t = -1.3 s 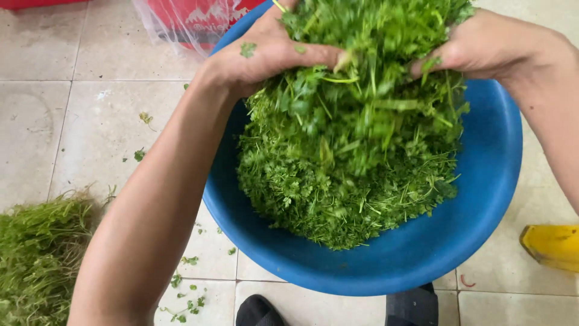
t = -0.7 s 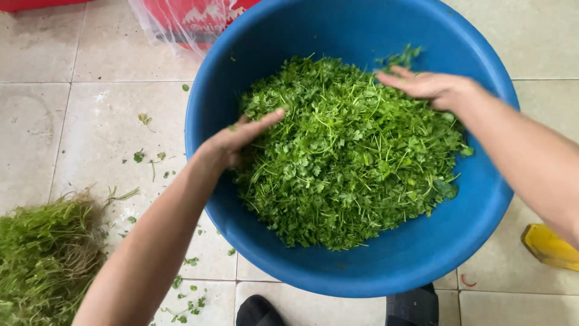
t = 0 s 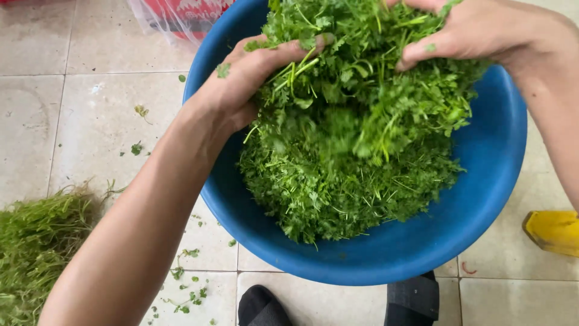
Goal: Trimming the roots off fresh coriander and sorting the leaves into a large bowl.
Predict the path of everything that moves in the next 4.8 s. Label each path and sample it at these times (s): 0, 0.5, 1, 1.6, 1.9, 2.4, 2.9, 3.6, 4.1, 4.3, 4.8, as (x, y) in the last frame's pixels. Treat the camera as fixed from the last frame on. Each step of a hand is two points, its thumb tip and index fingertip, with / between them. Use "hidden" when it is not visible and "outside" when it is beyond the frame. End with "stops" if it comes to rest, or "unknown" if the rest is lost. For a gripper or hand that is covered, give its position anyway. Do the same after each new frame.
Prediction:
heap of chopped coriander leaves: (357, 100) (343, 146) (358, 170) (364, 101) (354, 147) (350, 157) (349, 157) (351, 149) (354, 136) (346, 139) (342, 139)
left hand: (303, 50)/(282, 36) (254, 71)/(263, 68) (326, 103)/(306, 91) (331, 21)/(341, 19) (285, 63)/(276, 61) (340, 153)/(332, 148) (303, 150)/(261, 122) (324, 117)/(328, 130) (313, 72)/(329, 81) (306, 93)/(328, 112) (302, 111)/(275, 112)
right hand: (405, 59)/(383, 13) (402, 61)/(392, 47) (345, 111)/(342, 84) (421, 44)/(403, 10) (409, 62)/(437, 51) (358, 141)/(357, 135) (395, 131)/(397, 88) (376, 115)/(384, 107) (381, 90)/(369, 88) (383, 75)/(388, 58) (391, 125)/(396, 120)

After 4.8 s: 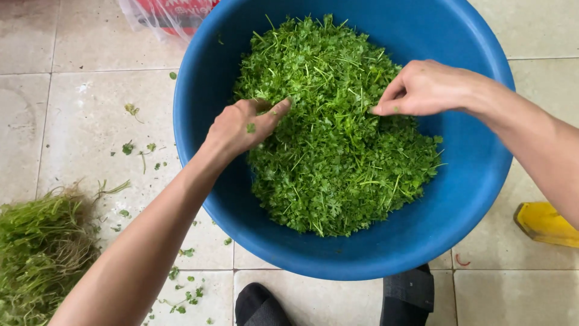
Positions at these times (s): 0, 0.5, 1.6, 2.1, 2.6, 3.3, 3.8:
left hand: (289, 102)/(264, 106) (315, 111)/(306, 94) (196, 131)/(198, 127) (94, 177)/(78, 168) (257, 136)/(246, 132) (226, 61)/(222, 24) (106, 144)/(99, 117)
right hand: (379, 114)/(385, 109) (390, 103)/(394, 95) (371, 120)/(365, 109) (363, 108)/(368, 96) (363, 146)/(354, 121) (361, 97)/(358, 84) (406, 101)/(422, 93)

